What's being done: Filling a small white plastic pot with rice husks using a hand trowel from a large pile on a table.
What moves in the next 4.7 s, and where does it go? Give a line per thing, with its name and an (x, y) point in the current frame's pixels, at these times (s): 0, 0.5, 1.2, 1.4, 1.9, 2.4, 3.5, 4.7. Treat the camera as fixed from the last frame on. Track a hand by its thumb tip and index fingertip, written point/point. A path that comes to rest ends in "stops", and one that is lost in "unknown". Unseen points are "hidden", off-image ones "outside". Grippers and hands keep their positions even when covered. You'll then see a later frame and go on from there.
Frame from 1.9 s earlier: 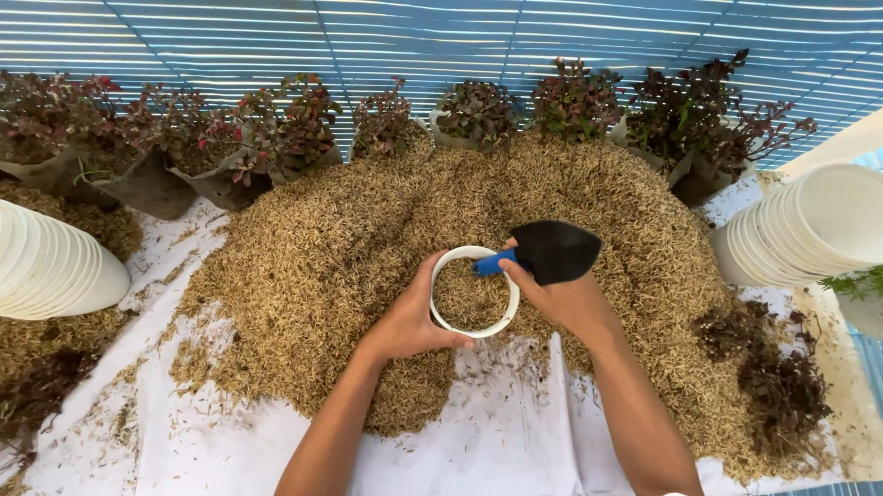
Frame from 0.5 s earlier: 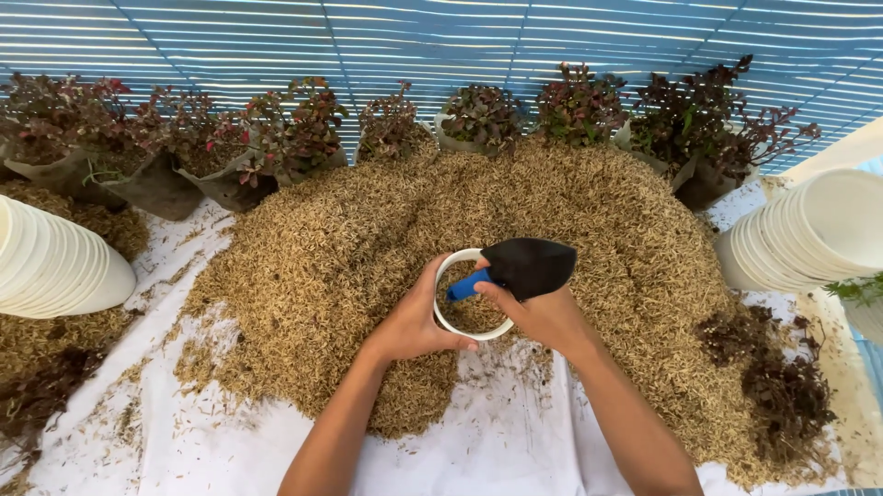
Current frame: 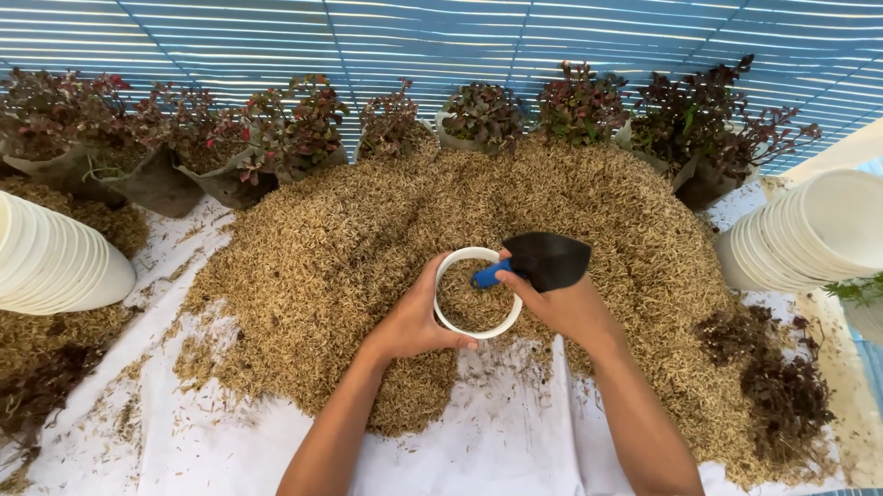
hand trowel with black blade and blue handle: (530, 265) (534, 288) (590, 238) (576, 252) (578, 268) (559, 258) (542, 249) (524, 272)
right hand: (500, 267)/(498, 251) (511, 300)/(504, 287) (587, 255)/(597, 257) (574, 268)/(581, 271) (583, 267)/(588, 289) (559, 251)/(548, 262) (551, 249)/(535, 250) (534, 273)/(519, 284)

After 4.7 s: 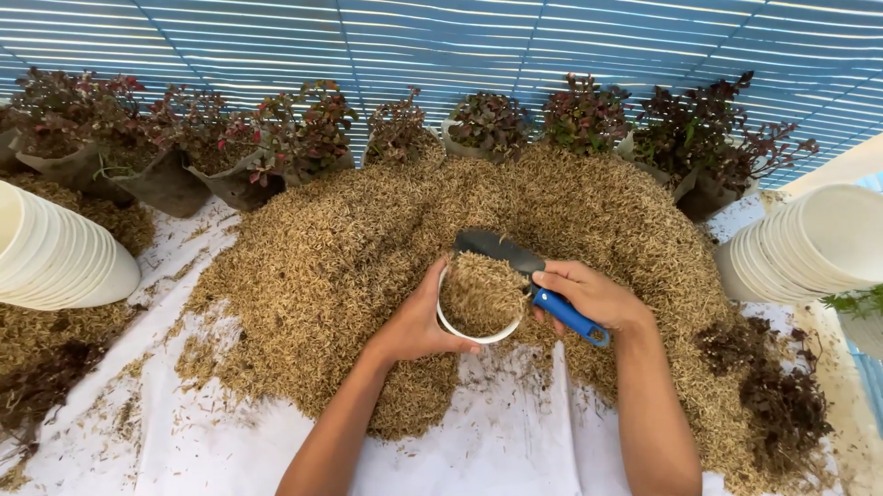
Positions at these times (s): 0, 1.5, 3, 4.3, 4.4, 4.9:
hand trowel with black blade and blue handle: (527, 278) (529, 248) (549, 253) (536, 270) (552, 267) (531, 282)
right hand: (536, 279)/(521, 290) (496, 263)/(502, 278) (514, 254)/(506, 246) (519, 266)/(519, 283) (528, 262)/(519, 276) (505, 283)/(507, 315)

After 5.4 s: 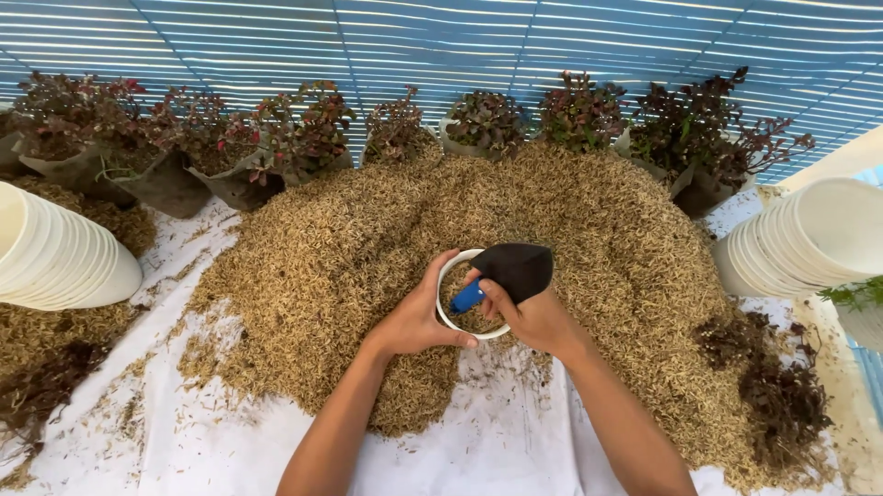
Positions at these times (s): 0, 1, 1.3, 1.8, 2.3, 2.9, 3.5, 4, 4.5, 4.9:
hand trowel with black blade and blue handle: (502, 276) (530, 257) (540, 262) (550, 272) (527, 274) (541, 267) (523, 274) (543, 268) (506, 271) (523, 261)
right hand: (476, 271)/(486, 320) (506, 253)/(495, 252) (520, 261)/(508, 251) (527, 273)/(514, 274) (500, 275)/(492, 278) (521, 264)/(510, 262) (501, 272)/(486, 264) (518, 271)/(510, 276) (481, 269)/(473, 282) (500, 260)/(483, 256)

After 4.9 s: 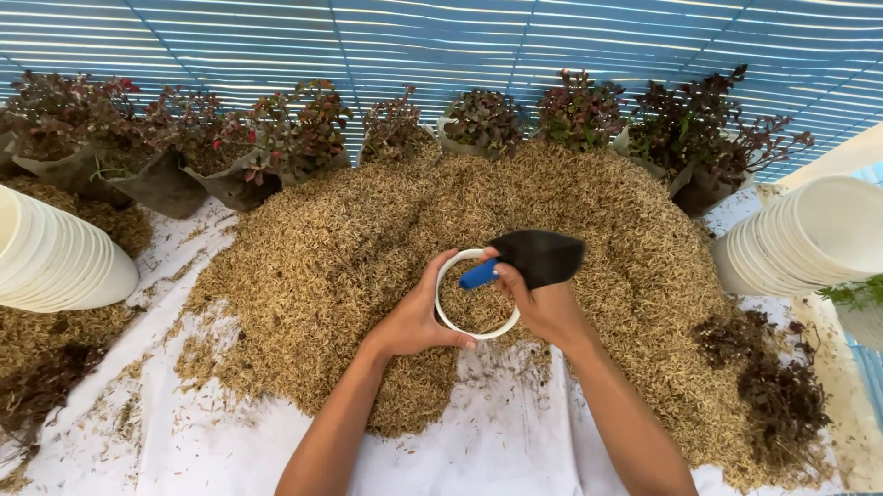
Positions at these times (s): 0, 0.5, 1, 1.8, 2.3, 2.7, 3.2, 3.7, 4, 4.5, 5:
hand trowel with black blade and blue handle: (523, 260) (529, 263) (541, 274) (503, 296) (504, 293) (541, 269) (526, 271) (537, 257) (525, 260) (494, 286) (538, 266)
right hand: (499, 260)/(483, 255) (517, 265)/(504, 254) (516, 278)/(511, 275) (484, 302)/(474, 301) (491, 296)/(477, 295) (520, 269)/(511, 263) (511, 271)/(499, 260) (521, 258)/(506, 246) (500, 259)/(488, 249) (473, 288)/(472, 305) (516, 265)/(508, 259)

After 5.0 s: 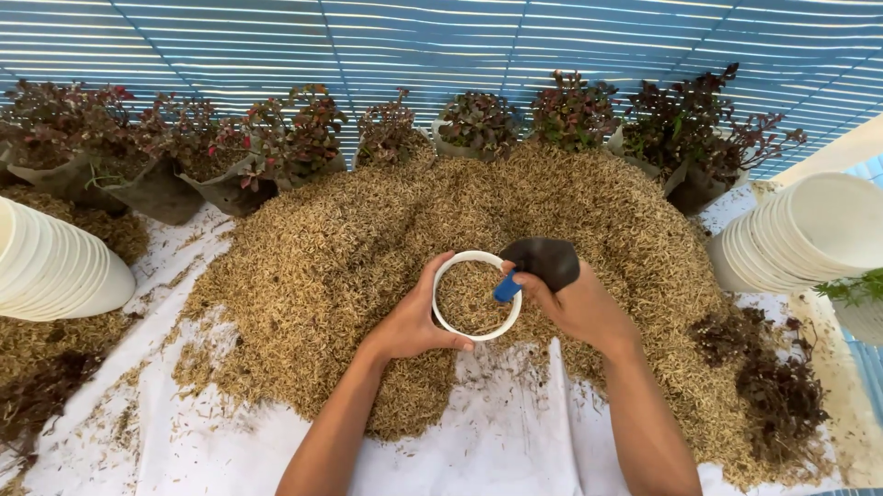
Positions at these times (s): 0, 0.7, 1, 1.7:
hand trowel with black blade and blue handle: (534, 267) (530, 270) (498, 292) (540, 265)
right hand: (512, 266)/(503, 260) (500, 277)/(503, 280) (478, 292)/(488, 303) (516, 270)/(504, 255)

